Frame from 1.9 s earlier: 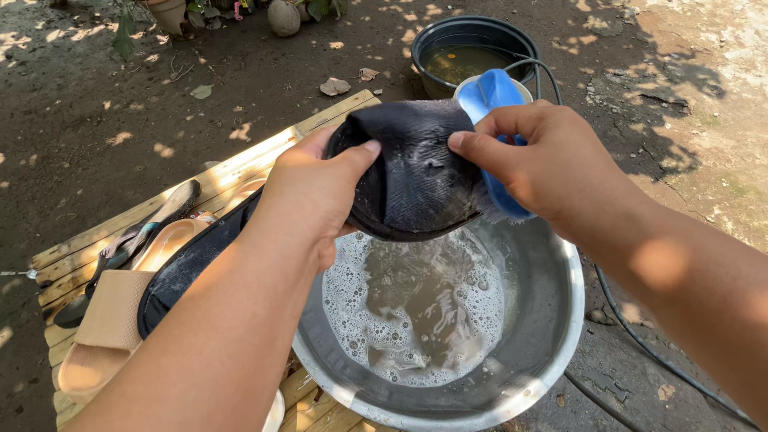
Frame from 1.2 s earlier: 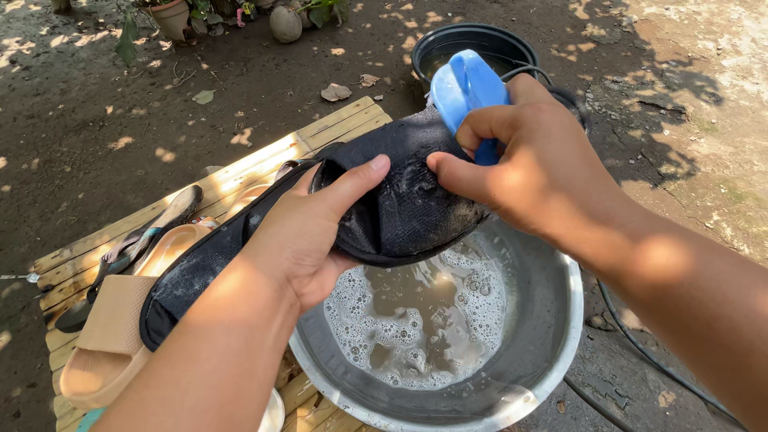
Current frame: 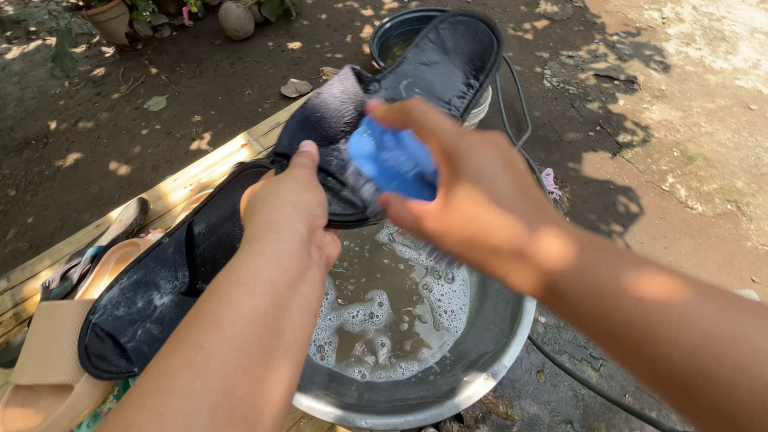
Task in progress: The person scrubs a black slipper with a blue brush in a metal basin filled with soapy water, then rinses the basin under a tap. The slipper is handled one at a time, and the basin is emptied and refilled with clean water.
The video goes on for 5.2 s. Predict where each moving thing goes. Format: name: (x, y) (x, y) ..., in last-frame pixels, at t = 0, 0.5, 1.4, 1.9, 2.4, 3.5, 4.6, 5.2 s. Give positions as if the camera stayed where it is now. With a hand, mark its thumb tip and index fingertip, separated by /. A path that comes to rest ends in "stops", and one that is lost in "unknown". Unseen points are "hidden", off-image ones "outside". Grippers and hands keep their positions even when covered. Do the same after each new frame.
black slipper: (390, 110) (390, 108) (421, 97) (462, 99) (412, 170) (398, 137) (409, 96) (387, 64)
blue scrub brush: (396, 162) (495, 93) (482, 122) (429, 136) (417, 123) (513, 155) (453, 85) (399, 127)
left hand: (315, 121)/(332, 141) (316, 138)/(331, 147) (330, 107)/(330, 135) (358, 113)/(357, 144) (371, 112)/(378, 133) (333, 43)/(330, 56) (359, 96)/(389, 94) (326, 55)/(396, 61)
right hand: (387, 200)/(383, 93) (457, 135)/(482, 46) (438, 158)/(460, 62) (412, 175)/(423, 69) (430, 157)/(435, 76) (468, 175)/(489, 161) (399, 91)/outside (401, 164)/(409, 63)

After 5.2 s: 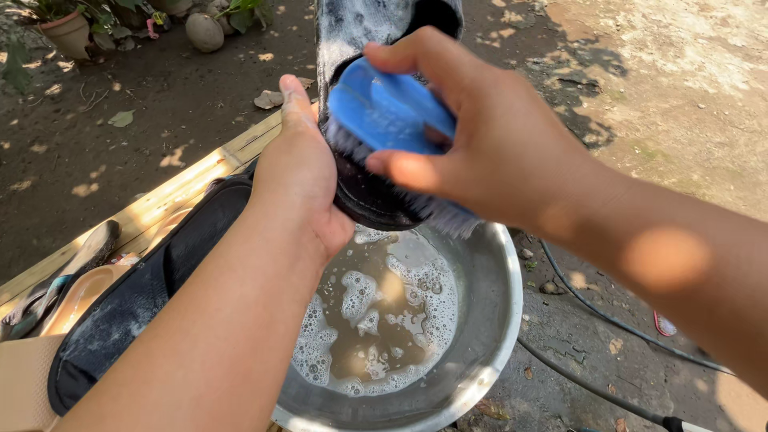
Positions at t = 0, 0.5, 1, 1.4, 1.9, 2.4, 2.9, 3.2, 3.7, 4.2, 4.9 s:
black slipper: (378, 66) (388, 70) (400, 65) (394, 75) (387, 56) (386, 140) (440, 147) (481, 151) (434, 197) (421, 182) (422, 231)
blue scrub brush: (394, 130) (450, 91) (483, 109) (422, 98) (397, 127) (436, 104) (517, 82) (649, 101) (540, 56) (512, 78) (436, 77)
left hand: (316, 57)/(386, 63) (341, 71)/(365, 65) (334, 74)/(355, 76) (342, 87)/(368, 86) (322, 81)/(383, 92) (393, 140)/(395, 120) (389, 185)/(400, 159) (375, 213)/(389, 179) (418, 174)/(414, 151) (404, 149)/(400, 104) (415, 195)/(390, 181)
right hand: (396, 167)/(404, 65) (418, 121)/(455, 17) (440, 117)/(489, 31) (426, 140)/(463, 69) (387, 170)/(414, 83) (414, 147)/(440, 14) (501, 120)/(537, 43) (605, 123)/(626, 50) (503, 113)/(510, 56) (438, 83)/outside (434, 168)/(419, 135)

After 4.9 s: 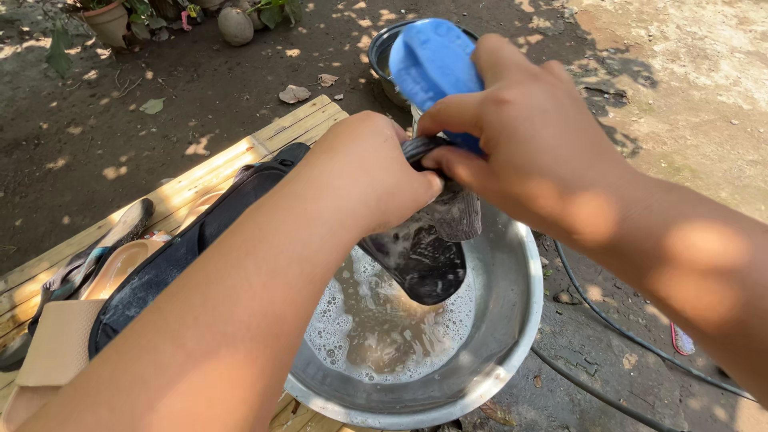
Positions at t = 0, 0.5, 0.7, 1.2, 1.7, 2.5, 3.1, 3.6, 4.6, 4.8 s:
black slipper: (430, 226) (397, 180) (420, 156) (434, 155) (421, 103) (357, 96) (394, 120) (394, 84) (337, 85) (315, 91)
blue scrub brush: (442, 78) (430, 117) (486, 125) (544, 117) (516, 149) (432, 146) (444, 111) (425, 124) (381, 173) (486, 168)
left hand: (423, 191)/(399, 178) (375, 151)/(366, 123) (386, 150)/(388, 125) (358, 150)/(369, 132) (391, 138)/(323, 116) (344, 123)/(329, 132) (334, 67)/(408, 81) (350, 97)/(417, 113) (269, 80)/(363, 76) (255, 46)/(327, 56)
right hand: (441, 164)/(426, 133) (412, 136)/(432, 21) (419, 100)/(466, 14) (510, 146)/(515, 69) (454, 101)/(466, 103) (398, 173)/(423, 78) (386, 124)/(414, 23) (388, 139)/(419, 22) (400, 228)/(391, 110) (432, 188)/(466, 57)

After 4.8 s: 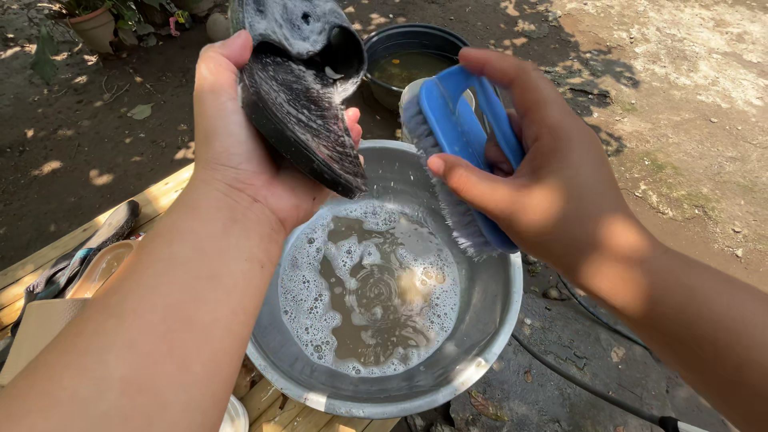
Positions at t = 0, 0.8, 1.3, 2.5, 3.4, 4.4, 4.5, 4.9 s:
black slipper: (302, 84) (317, 89) (374, 181) (394, 191) (390, 198) (220, 169) (185, 197) (261, 253)
blue scrub brush: (466, 150) (432, 187) (449, 93) (444, 44) (387, 94) (495, 195) (487, 209) (475, 223)
left hand: (242, 39)/(314, 50) (303, 56)/(371, 74) (341, 137)/(374, 149) (388, 168)/(383, 123) (369, 156)/(363, 129) (151, 212)/(155, 195) (122, 248)/(124, 230) (161, 264)/(154, 257)
right hand: (414, 170)/(444, 44) (396, 242)/(444, 107) (419, 124)/(448, 1) (430, 108)/(423, 39) (410, 155)/(382, 89) (491, 191)/(483, 176) (482, 199)/(473, 185) (475, 218)/(467, 200)

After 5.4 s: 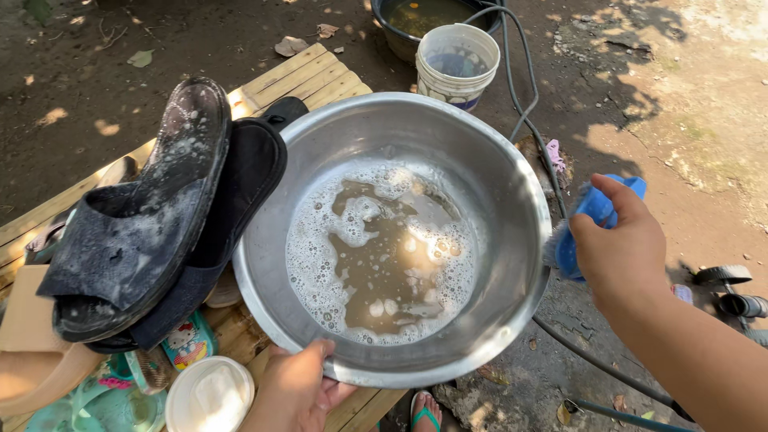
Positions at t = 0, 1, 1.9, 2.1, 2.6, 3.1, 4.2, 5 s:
blue scrub brush: (594, 226) (663, 213) (504, 298) (412, 272) (412, 272) hidden hidden hidden
metal basin: (392, 240) (402, 87) (400, 123) (398, 145) (563, 172) outside (750, 284) (667, 229)
metal tap handle: hidden hidden outside outside outside hidden (636, 288) (674, 292)
left hand: (328, 334)/(327, 335) (366, 170)/(379, 153) (354, 204)/(373, 201) (339, 218)/(351, 218) (469, 233)/(469, 231) (702, 337)/(678, 320) (623, 294)/(593, 289) (624, 315)/(589, 301)
right hand: (577, 215)/(595, 179) (668, 201)/(682, 176) (496, 273)/(515, 224) (477, 255)/(487, 197) (707, 270)/(619, 257) outside outside outside/(767, 349)

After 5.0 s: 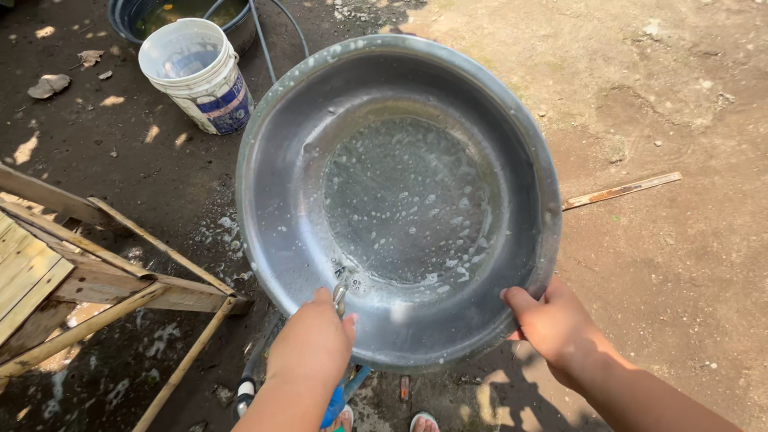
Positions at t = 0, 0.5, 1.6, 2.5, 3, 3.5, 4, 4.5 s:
metal basin: (398, 204) (379, 204) (413, 198) (411, 223) (399, 228) (390, 245) (386, 247) (363, 256)
left hand: (351, 316)/(326, 309) (323, 297)/(323, 313) (304, 244)/(301, 255) (401, 304)/(420, 303) (398, 298)/(405, 295) (299, 278)/(302, 279) (345, 262)/(349, 280) (383, 303)/(386, 290)
right hand: (507, 287)/(506, 296) (503, 279)/(498, 274) (475, 257)/(471, 263) (484, 253)/(476, 258) (477, 242)/(470, 252) (491, 209)/(491, 209) (458, 194)/(458, 193) (450, 222)/(448, 216)

